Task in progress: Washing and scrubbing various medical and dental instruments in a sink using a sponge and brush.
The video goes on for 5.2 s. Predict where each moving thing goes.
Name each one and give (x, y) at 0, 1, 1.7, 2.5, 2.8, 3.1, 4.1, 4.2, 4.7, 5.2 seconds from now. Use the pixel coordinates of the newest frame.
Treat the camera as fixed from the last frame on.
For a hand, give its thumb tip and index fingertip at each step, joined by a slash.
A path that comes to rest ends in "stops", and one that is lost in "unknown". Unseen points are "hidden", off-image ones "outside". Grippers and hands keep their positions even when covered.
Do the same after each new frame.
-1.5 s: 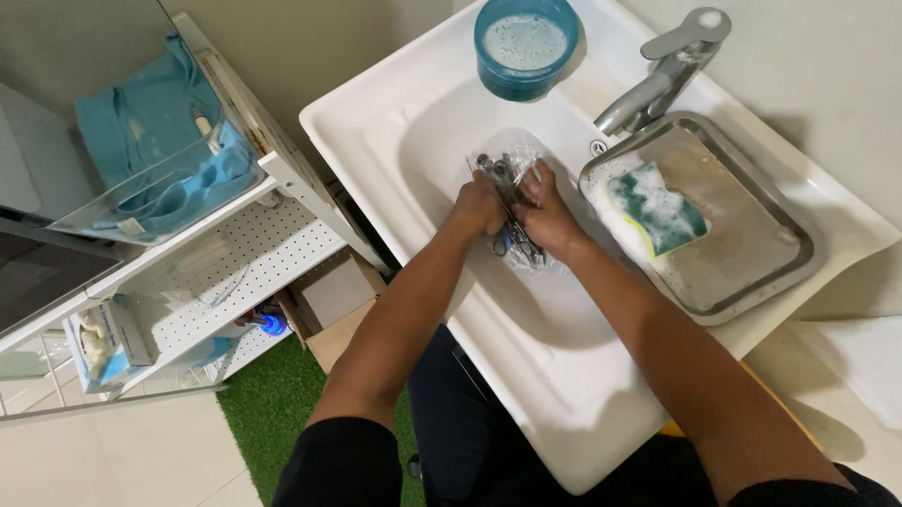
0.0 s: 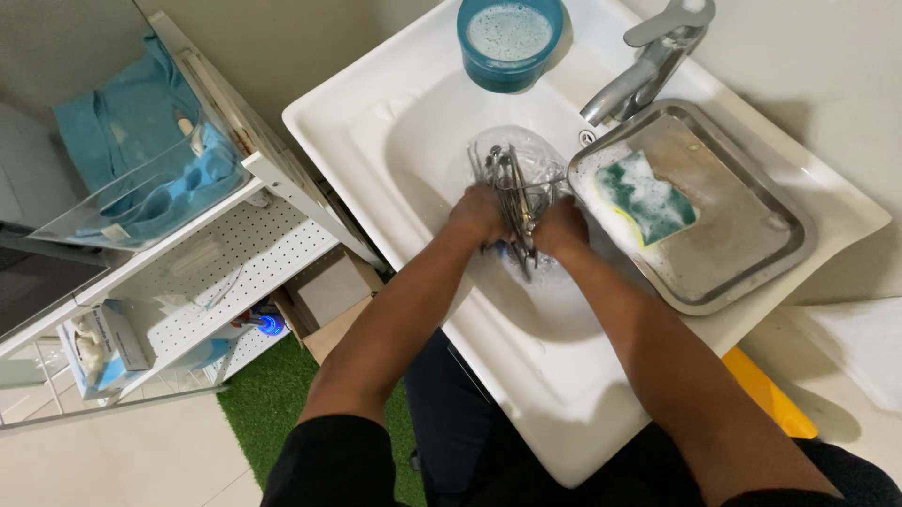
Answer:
pile of metal dental and surgical instruments: (512, 206) (513, 200) (513, 198) (505, 203) (507, 205) (507, 217) (505, 192) (507, 190) stops
left hand: (512, 241)/(491, 206) (491, 232)/(512, 188) (484, 201)/(482, 175) (487, 212)/(485, 192) (493, 216)/(490, 204) (506, 186)/(506, 181) (463, 212)/(460, 206) (466, 211)/(465, 207) (470, 190)/(456, 183) (484, 182)/(482, 191)
right hand: (537, 228)/(567, 204) (531, 212)/(539, 177) (543, 206)/(551, 196) (517, 219)/(517, 200) (518, 215)/(520, 195) (517, 194)/(513, 185) (489, 235)/(497, 226) (489, 236)/(495, 232) (490, 211)/(483, 206) (519, 195)/(529, 179)

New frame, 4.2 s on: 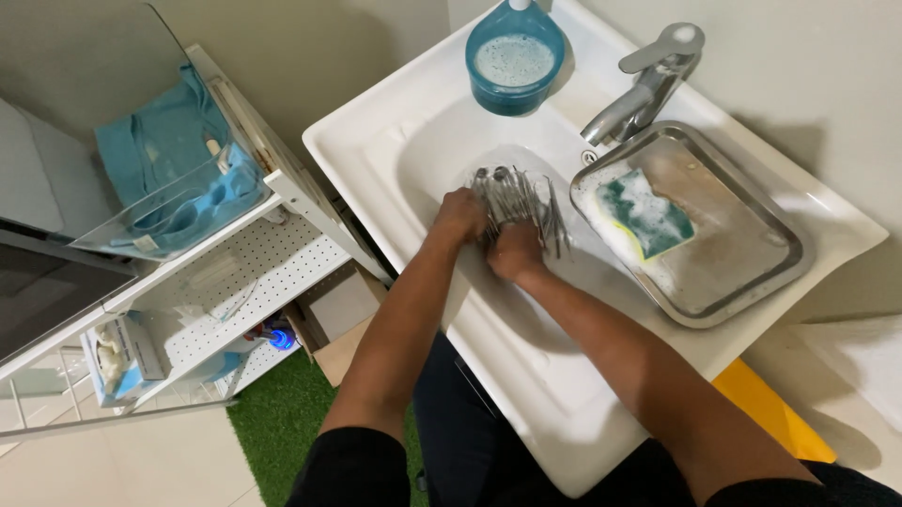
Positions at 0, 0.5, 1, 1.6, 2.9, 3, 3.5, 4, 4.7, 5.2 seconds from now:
pile of metal dental and surgical instruments: (510, 206) (502, 206) (506, 201) (519, 202) (517, 218) (519, 213) (518, 209) (513, 219) (527, 251) (527, 251)
left hand: (471, 226)/(470, 222) (474, 205)/(461, 199) (487, 198)/(485, 206) (512, 211)/(493, 207) (540, 221)/(522, 241) (533, 218)/(510, 226) (519, 231)/(500, 223) (488, 223)/(484, 223) (501, 173)/(504, 152) (512, 188)/(507, 146)
right hand: (493, 249)/(499, 245) (494, 225)/(487, 221) (521, 210)/(531, 195) (513, 240)/(558, 205) (521, 240)/(532, 230) (523, 226)/(535, 221) (532, 232)/(545, 213) (532, 228)/(537, 216) (512, 178)/(524, 147) (515, 173)/(529, 146)

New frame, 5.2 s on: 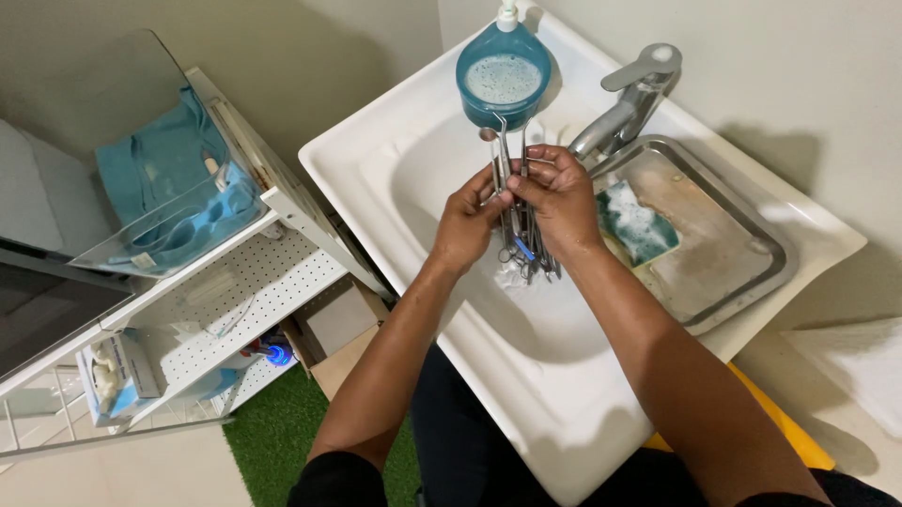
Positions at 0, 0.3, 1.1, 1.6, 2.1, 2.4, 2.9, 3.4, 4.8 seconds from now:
small bunch of dental mirrors, probes and tweezers: (505, 180) (501, 178) (497, 182) (500, 183) (496, 180) (498, 178) (503, 230) (492, 196) (167, 186)
left hand: (511, 193)/(506, 154) (500, 186)/(503, 168) (506, 196)/(503, 170) (505, 198)/(508, 182) (500, 193)/(501, 178) (502, 194)/(503, 176) (503, 222)/(500, 224) (495, 207)/(494, 192) (155, 175)/(159, 183)
right hand: (514, 178)/(527, 153) (508, 184)/(526, 157) (504, 186)/(509, 173) (506, 185)/(512, 163) (508, 179)/(504, 174) (505, 179)/(502, 172) (508, 167)/(507, 168) (499, 195)/(496, 187) (178, 171)/(168, 169)

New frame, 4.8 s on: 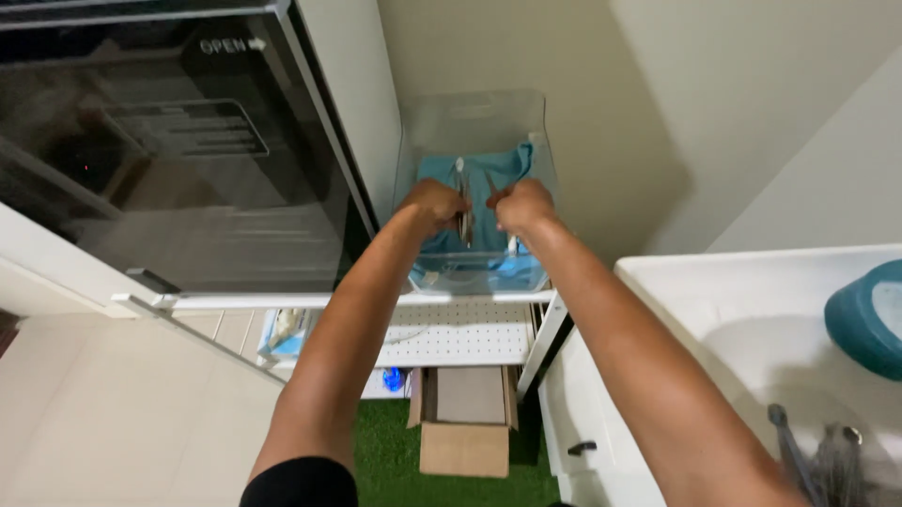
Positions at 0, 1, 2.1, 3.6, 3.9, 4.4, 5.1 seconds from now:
pile of metal dental and surgical instruments: (825, 468) (825, 468) (825, 468) (787, 462) (791, 452) (781, 464) (775, 459)
left hand: (472, 200)/(468, 206) (439, 209)/(436, 212) (444, 224)/(445, 226) (724, 447)/(711, 425) (736, 445)/(728, 423) (736, 471)/(757, 459) (755, 454)/(742, 438)
right hand: (499, 211)/(489, 204) (474, 226)/(476, 207) (500, 182)/(492, 177) (742, 465)/(791, 480) (753, 460)/(774, 465) (743, 462)/(778, 463) (755, 447)/(769, 443)

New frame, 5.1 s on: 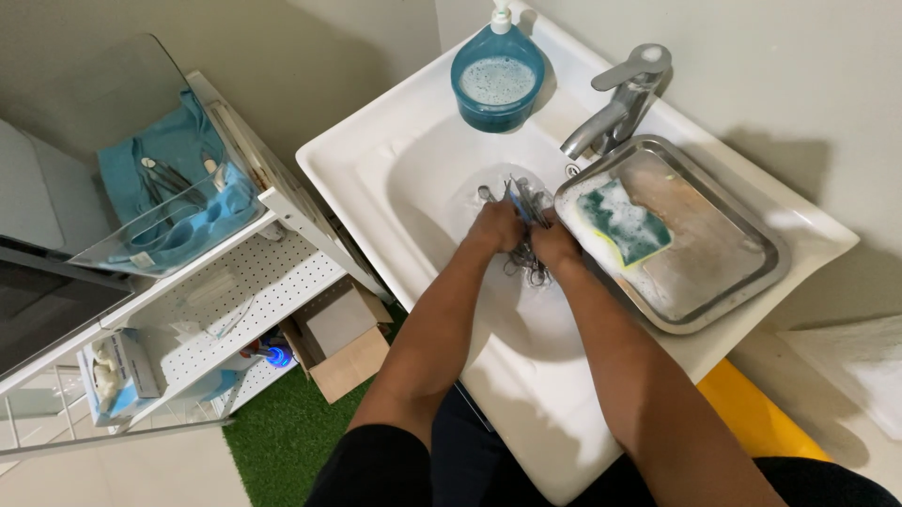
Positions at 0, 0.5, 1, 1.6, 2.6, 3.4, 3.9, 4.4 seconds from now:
left hand: (522, 230)/(512, 224) (520, 245)/(518, 239) (512, 247)/(511, 234) (509, 225)/(500, 221) (518, 199)/(517, 216) (505, 189)/(505, 197) (489, 190)/(491, 205) (472, 169)/(477, 186)
right hand: (534, 223)/(546, 213) (532, 231)/(560, 219) (526, 236)/(548, 209) (530, 238)/(548, 221) (524, 208)/(529, 205) (507, 221)/(506, 199) (520, 224)/(517, 207) (522, 222)/(524, 205)

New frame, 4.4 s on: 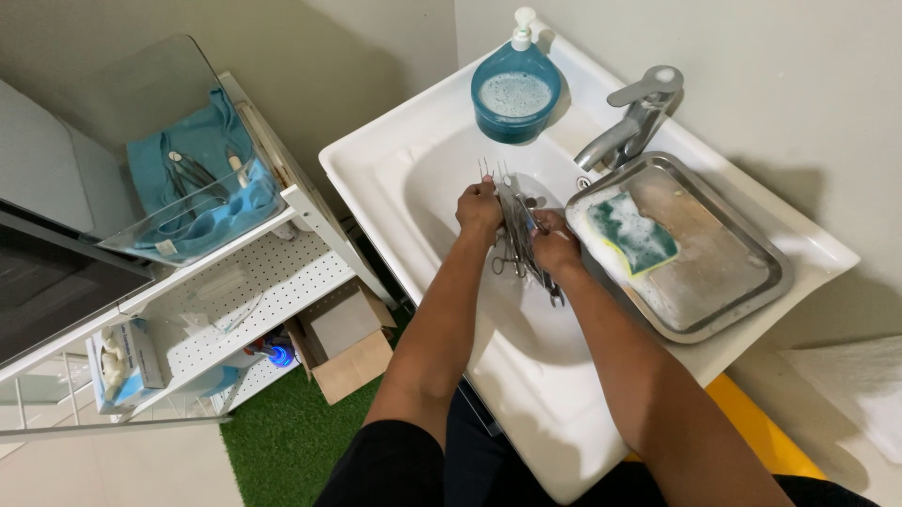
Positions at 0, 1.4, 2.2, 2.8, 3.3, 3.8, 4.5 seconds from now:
bunch of thin metal dental probes: (486, 184) (464, 179) (501, 213) (495, 207) (493, 212) (497, 202) (484, 197)
left hand: (489, 176)/(493, 192) (476, 173)/(466, 181) (520, 220)/(516, 218) (507, 216)/(494, 212) (495, 227)/(488, 224) (503, 217)/(497, 213) (495, 205)/(491, 211)
right hand: (535, 230)/(537, 214) (517, 242)/(526, 245) (514, 238)/(523, 242) (534, 242)/(542, 233) (553, 241)/(561, 227) (539, 228)/(544, 223) (536, 242)/(538, 221)

